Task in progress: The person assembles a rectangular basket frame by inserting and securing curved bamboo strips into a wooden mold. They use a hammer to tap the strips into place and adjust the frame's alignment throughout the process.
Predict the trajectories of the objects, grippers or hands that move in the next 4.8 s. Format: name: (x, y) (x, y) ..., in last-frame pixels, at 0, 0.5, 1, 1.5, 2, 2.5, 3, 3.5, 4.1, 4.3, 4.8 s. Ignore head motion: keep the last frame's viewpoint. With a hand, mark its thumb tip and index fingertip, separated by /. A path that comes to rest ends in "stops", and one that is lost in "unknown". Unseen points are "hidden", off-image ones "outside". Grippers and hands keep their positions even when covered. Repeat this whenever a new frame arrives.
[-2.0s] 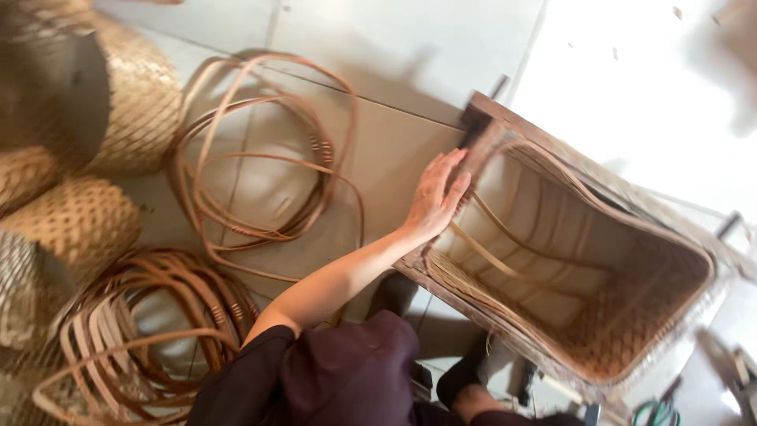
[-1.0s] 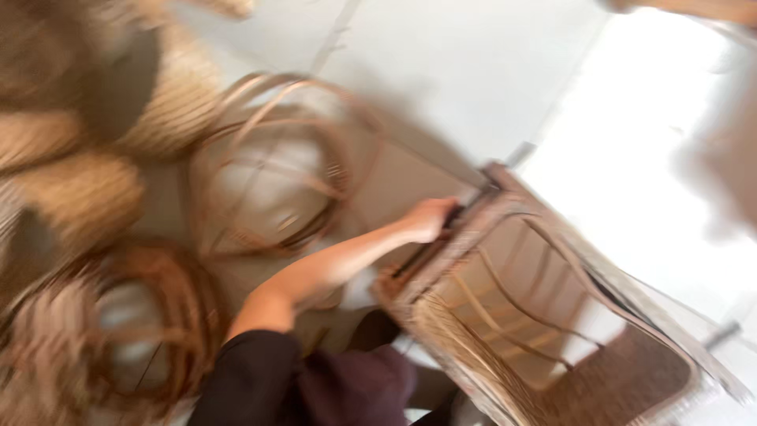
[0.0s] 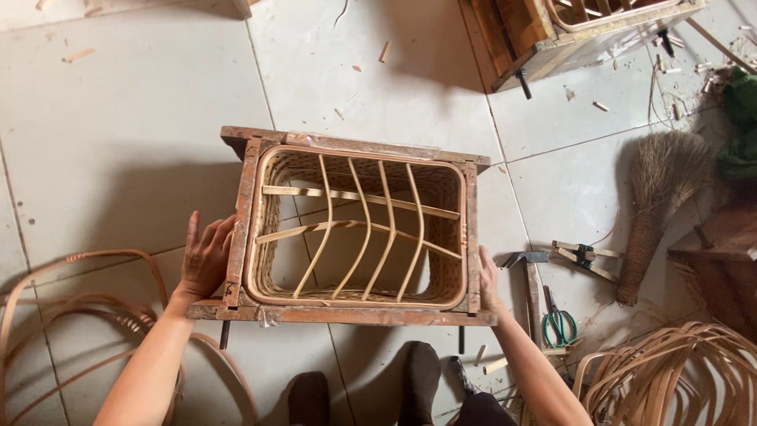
wooden mold with braced woven basket: (355, 231) (337, 241) (306, 213) (157, 115) (94, 97) stops
wooden mold with woven basket: (574, 32) (574, 32) (574, 32) (574, 32) (563, 50) (521, 172) (472, 248) (427, 299) (421, 308) (401, 354) (396, 333)
bunch of bamboo bracing strips: (603, 7) (603, 7) (603, 7) (603, 7) (603, 7) (603, 7) (603, 7) (603, 7) (603, 7) (603, 7) (441, 306)
left hand: (234, 242)/(240, 224) (432, 334)/(453, 284) (419, 291)/(426, 286) (221, 228)/(216, 195) (244, 207)/(235, 173) (394, 206)/(417, 184) (394, 281)/(400, 245) (397, 289)/(410, 266) (411, 302)/(410, 285) (411, 349)/(409, 327) (396, 396)/(405, 362)
right hand: (475, 262)/(467, 245) (472, 270)/(483, 257) (529, 287)/(541, 277) (514, 118)/(532, 100) (501, 110)/(501, 106) (414, 289)/(417, 274) (533, 336)/(524, 315) unknown

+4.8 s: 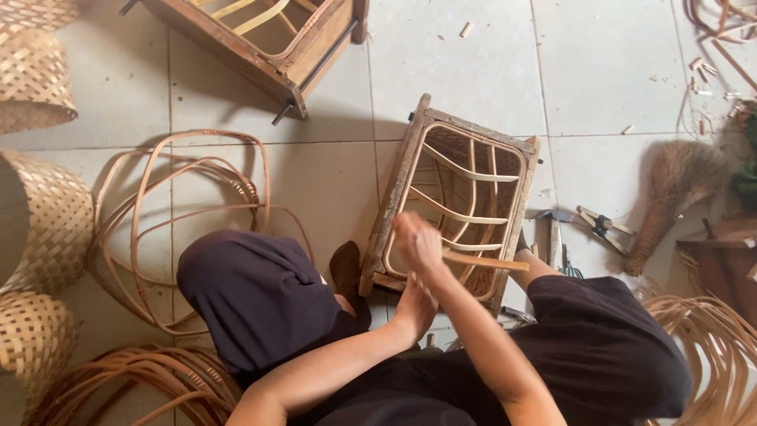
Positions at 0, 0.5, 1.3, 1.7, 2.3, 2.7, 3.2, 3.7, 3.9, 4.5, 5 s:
wooden mold with woven basket: (455, 207) (455, 202) (455, 217) (455, 217) (454, 218) (455, 219) (450, 218) (448, 226) (446, 227) (454, 216) (454, 216)
bunch of bamboo bracing strips: (467, 254) (467, 230) (465, 179) (455, 183) (531, 220) (533, 226) (510, 207) (500, 209) (493, 210) (456, 197) (418, 209)
left hand: (422, 306)/(434, 282) (428, 292)/(428, 283) (403, 197)/(385, 176) (401, 199)/(385, 178) (404, 200)/(387, 177) (403, 201)/(387, 179) (403, 198)/(385, 176) (399, 197)/(382, 175) (395, 200)/(378, 178) (469, 217)/(462, 193) (447, 204)/(452, 200)
right hand: (395, 220)/(401, 226) (393, 208)/(404, 218) (410, 147)/(420, 151) (408, 167)/(413, 168) (481, 156)/(493, 159) (480, 164)/(488, 161) (458, 143)/(472, 146) (459, 154)/(469, 156) (456, 157)/(467, 158) (470, 132)/(472, 140) (437, 117)/(420, 117)

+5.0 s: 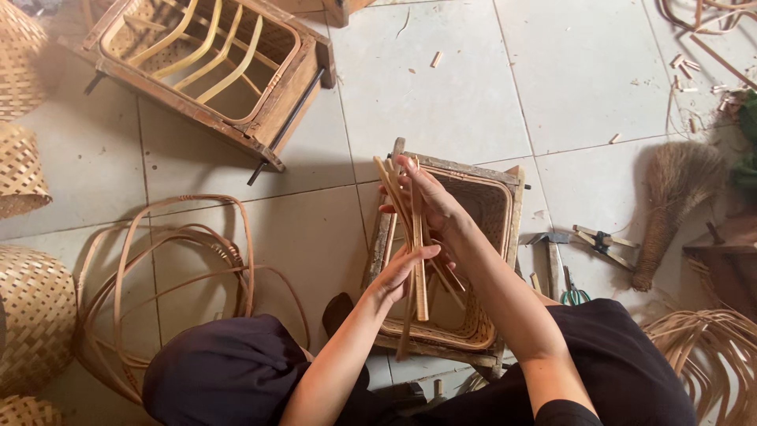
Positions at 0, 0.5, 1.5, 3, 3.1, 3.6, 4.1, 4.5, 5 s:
wooden mold with woven basket: (447, 260) (447, 260) (452, 241) (452, 252) (451, 252) (446, 253) (449, 253) (451, 255) (443, 259)
bunch of bamboo bracing strips: (414, 237) (345, 200) (306, 20) hidden hidden hidden hidden hidden hidden
pair of long curved bamboo strips: (433, 266) (433, 266) (433, 266) (418, 237) (424, 234) (578, 212) (570, 275) stops
bunch of short bamboo strips: (418, 256) (418, 256) (418, 256) (418, 256) (418, 256) (418, 256) (418, 256) (418, 256) (443, 281)
left hand: (435, 251)/(441, 242) (376, 200)/(385, 199) (400, 237)/(379, 210) (395, 228)/(377, 196) (395, 228)/(377, 196) (398, 227)/(379, 195) (395, 229)/(377, 198) (393, 233)/(375, 201) (387, 236)/(369, 205)
right hand: (413, 163)/(397, 159) (380, 232)/(373, 188) (336, 36)/(347, 13) (418, 220)/(419, 194) (422, 225)/(427, 198) (579, 208)/(585, 192) (417, 285)/(413, 276) (414, 296)/(408, 287) (407, 295)/(403, 286)

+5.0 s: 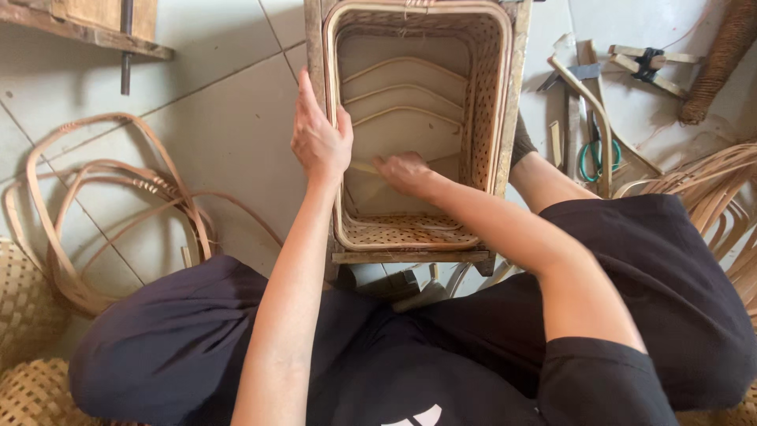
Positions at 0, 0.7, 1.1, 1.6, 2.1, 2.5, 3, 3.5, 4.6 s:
bunch of short bamboo strips: (408, 168) (411, 109) (414, 107) (411, 87) (401, 98) (385, 93) (402, 88) (439, 109) (537, 117)
left hand: (339, 109)/(299, 68) (339, 118)/(301, 77) (340, 116)/(301, 74) (340, 117)/(301, 75) (341, 120)/(302, 84) (341, 121)/(301, 84) (343, 117)/(302, 79) (357, 120)/(357, 76) (422, 234)/(419, 238)
right hand: (389, 171)/(384, 161) (382, 118)/(382, 112) (387, 127)/(374, 105) (384, 102)/(384, 96) (378, 119)/(369, 103) (366, 96)/(367, 87) (379, 100)/(373, 83) (430, 169)/(409, 153) (514, 157)/(505, 138)

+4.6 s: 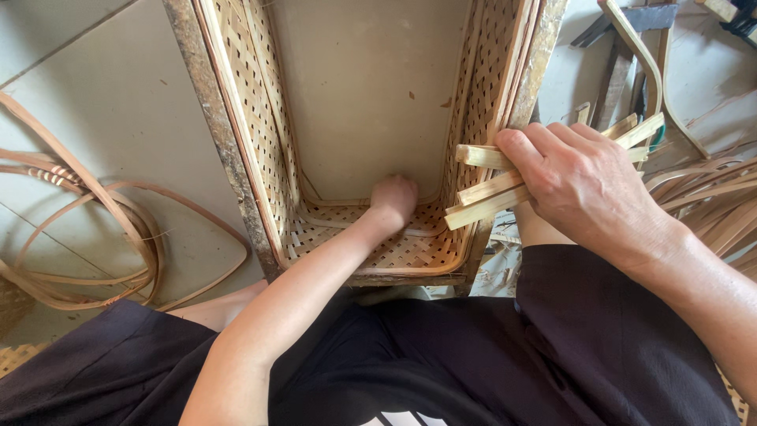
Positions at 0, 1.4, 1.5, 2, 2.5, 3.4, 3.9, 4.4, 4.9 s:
wooden mold with woven basket: (369, 130) (370, 135) (371, 134) (371, 134) (343, 104) (366, 109) (444, 104) (439, 93) (408, 101)
bunch of short bamboo strips: (550, 166) (545, 163) (543, 165) (543, 165) (695, 27) (560, 95) stops
green-handled scissors: (654, 138) (654, 138) (654, 138) (654, 138) (654, 138) (624, 131) (652, 120) (654, 112) (640, 115)
left hand: (404, 194)/(401, 198) (411, 196)/(410, 197) (417, 197)/(412, 200) (415, 209)/(409, 211) (392, 194)/(391, 193) (395, 190)/(390, 193) (430, 180)/(431, 181) (433, 192)/(429, 189) (425, 188)/(424, 190)
right hand: (513, 165)/(505, 139) (497, 164)/(502, 146) (497, 163)/(500, 145) (497, 164)/(497, 147) (628, 66)/(663, 42) (616, 143)/(644, 129) (702, 146)/(718, 140) (621, 129)/(641, 124) (611, 138)/(623, 135)

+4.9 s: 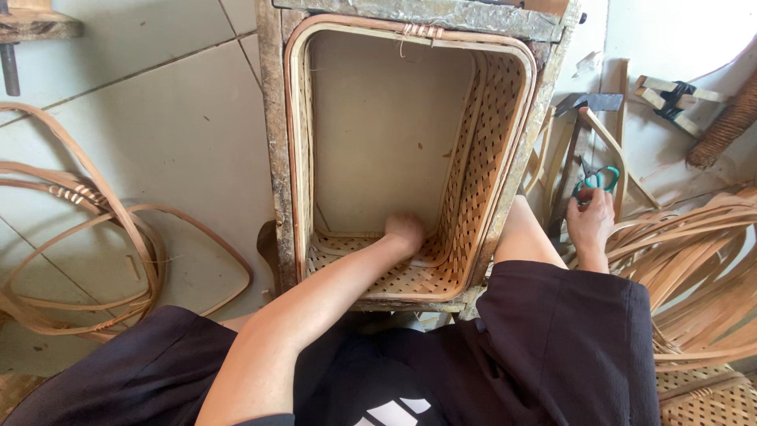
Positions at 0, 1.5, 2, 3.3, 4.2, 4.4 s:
wooden mold with woven basket: (405, 154) (394, 168) (435, 163) (498, 148) (504, 143) (504, 146)
green-handled scissors: (594, 180) (594, 180) (644, 202) (464, 261) stops
left hand: (416, 230)/(414, 232) (391, 231)/(395, 228) (417, 234)/(416, 235) (463, 226)/(462, 224) (467, 219)/(466, 215) (467, 220)/(466, 216)
right hand: (572, 197)/(582, 194) (578, 199)/(597, 186) (621, 195)/(641, 194) (455, 262)/(483, 254) (467, 261)/(490, 246) (460, 261)/(480, 246)

